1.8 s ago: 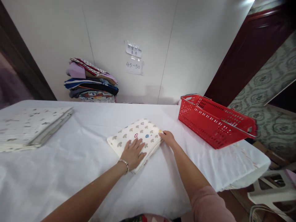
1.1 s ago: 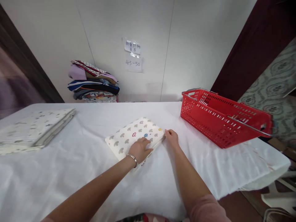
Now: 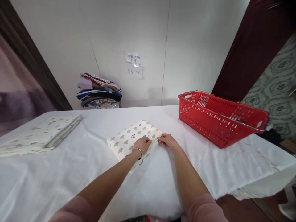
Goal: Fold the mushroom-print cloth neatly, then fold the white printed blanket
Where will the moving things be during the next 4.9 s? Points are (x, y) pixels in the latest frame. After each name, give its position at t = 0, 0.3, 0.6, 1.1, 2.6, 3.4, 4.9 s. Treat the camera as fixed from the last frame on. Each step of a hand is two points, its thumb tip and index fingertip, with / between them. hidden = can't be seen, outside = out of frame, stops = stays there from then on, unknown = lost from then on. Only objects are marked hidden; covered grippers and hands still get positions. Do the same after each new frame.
folded mushroom-print cloth: (135, 141) (135, 141) (135, 141) (135, 141) (139, 154) stops
left hand: (150, 141)/(150, 144) (150, 139)/(150, 143) (152, 143)/(151, 145) (148, 153)/(149, 151) (116, 168)/(116, 161) (107, 168)/(114, 158) (121, 156)/(122, 147)
right hand: (158, 138)/(159, 139) (158, 138)/(160, 139) (159, 136)/(159, 139) (159, 137)/(160, 139) (157, 135)/(157, 131) (139, 154)/(141, 145) (151, 156)/(157, 146)

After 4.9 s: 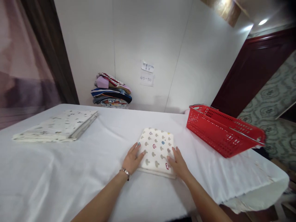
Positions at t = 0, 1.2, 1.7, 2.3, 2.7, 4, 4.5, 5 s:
folded mushroom-print cloth: (156, 151) (136, 149) (136, 148) (137, 148) (137, 150) (135, 145) (136, 144) (130, 146)
left hand: (143, 152)/(141, 146) (151, 148)/(148, 145) (154, 143)/(149, 144) (153, 143)/(151, 146) (156, 146)/(151, 145) (126, 135)/(120, 129) (137, 167)/(144, 153) (108, 167)/(121, 159)
right hand: (168, 156)/(172, 148) (158, 150)/(159, 143) (158, 151)/(158, 144) (158, 151)/(157, 144) (159, 152)/(157, 144) (157, 156)/(156, 146) (158, 155)/(156, 147) (161, 150)/(161, 145)

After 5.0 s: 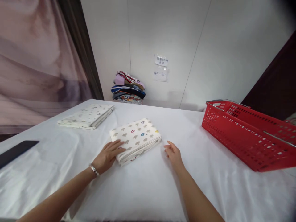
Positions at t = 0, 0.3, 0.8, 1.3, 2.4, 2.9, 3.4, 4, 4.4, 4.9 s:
folded mushroom-print cloth: (136, 139) (135, 139) (143, 139) (151, 141) stops
left hand: (114, 154)/(126, 150) (113, 144)/(112, 141) (126, 139)/(122, 133) (140, 147)/(142, 144) (147, 152)/(148, 153) (145, 152)/(150, 153) (148, 153)/(150, 154) (148, 153)/(150, 155) (149, 155)/(150, 157) (147, 155)/(148, 152)
right hand: (166, 148)/(167, 142) (164, 138)/(166, 134) (162, 139)/(164, 134) (167, 150)/(164, 148) (160, 155)/(159, 154) (162, 152)/(159, 153) (160, 152)/(158, 152) (158, 156)/(156, 150) stops

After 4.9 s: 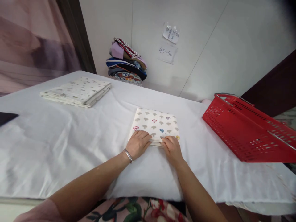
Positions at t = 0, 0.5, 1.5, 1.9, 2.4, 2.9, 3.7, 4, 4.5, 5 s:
left hand: (151, 141)/(152, 139) (151, 141)/(151, 139) (149, 141)/(149, 140) (135, 137)/(141, 137) (132, 140)/(140, 138) (137, 140)/(139, 139) (132, 141)/(137, 138) (131, 143)/(136, 142) (140, 144)/(142, 142) (139, 144)/(142, 142)
right hand: (164, 143)/(160, 139) (163, 143)/(160, 139) (175, 147)/(170, 143) (176, 148)/(171, 143) (172, 146)/(167, 141) (153, 143)/(149, 139) (153, 146)/(148, 142) (153, 146)/(148, 142) (161, 147)/(156, 141) (176, 149)/(170, 143)

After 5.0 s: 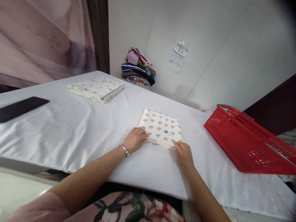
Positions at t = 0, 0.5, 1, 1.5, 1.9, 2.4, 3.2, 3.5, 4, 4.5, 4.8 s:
folded mushroom-print cloth: (160, 128) (160, 128) (160, 129) (166, 134) (166, 134) (160, 132) (161, 130) stops
left hand: (146, 139)/(148, 138) (143, 132)/(143, 134) (139, 132)/(138, 127) (160, 158)/(159, 157) (143, 129)/(149, 120) (137, 124)/(142, 121) (156, 148)/(164, 145) (160, 152)/(166, 147) (159, 151)/(165, 147) (164, 156)/(166, 149) (167, 154)/(166, 150)
right hand: (178, 149)/(173, 143) (177, 143)/(175, 143) (177, 142)/(181, 135) (187, 134)/(186, 129) (186, 135)/(184, 130) (181, 130)/(179, 124) (179, 141)/(177, 137) (175, 146)/(171, 141) (172, 146)/(167, 141) (172, 147)/(167, 143) (172, 148)/(167, 144)

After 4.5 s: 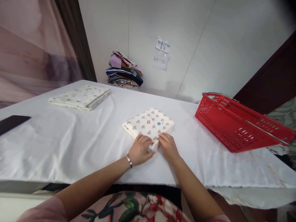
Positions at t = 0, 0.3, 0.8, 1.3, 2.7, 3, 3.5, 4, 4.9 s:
left hand: (153, 152)/(155, 144) (156, 149)/(155, 145) (155, 150)/(159, 148) (154, 150)/(158, 148) (138, 141)/(145, 141) (136, 139)/(141, 137) (151, 138)/(153, 138) (154, 137)/(155, 138) (154, 138)/(155, 139)
right hand: (161, 142)/(156, 139) (161, 143)/(156, 140) (162, 141)/(157, 138) (173, 124)/(172, 123) (171, 131)/(173, 127) (173, 138)/(177, 132) (166, 142)/(164, 139) stops

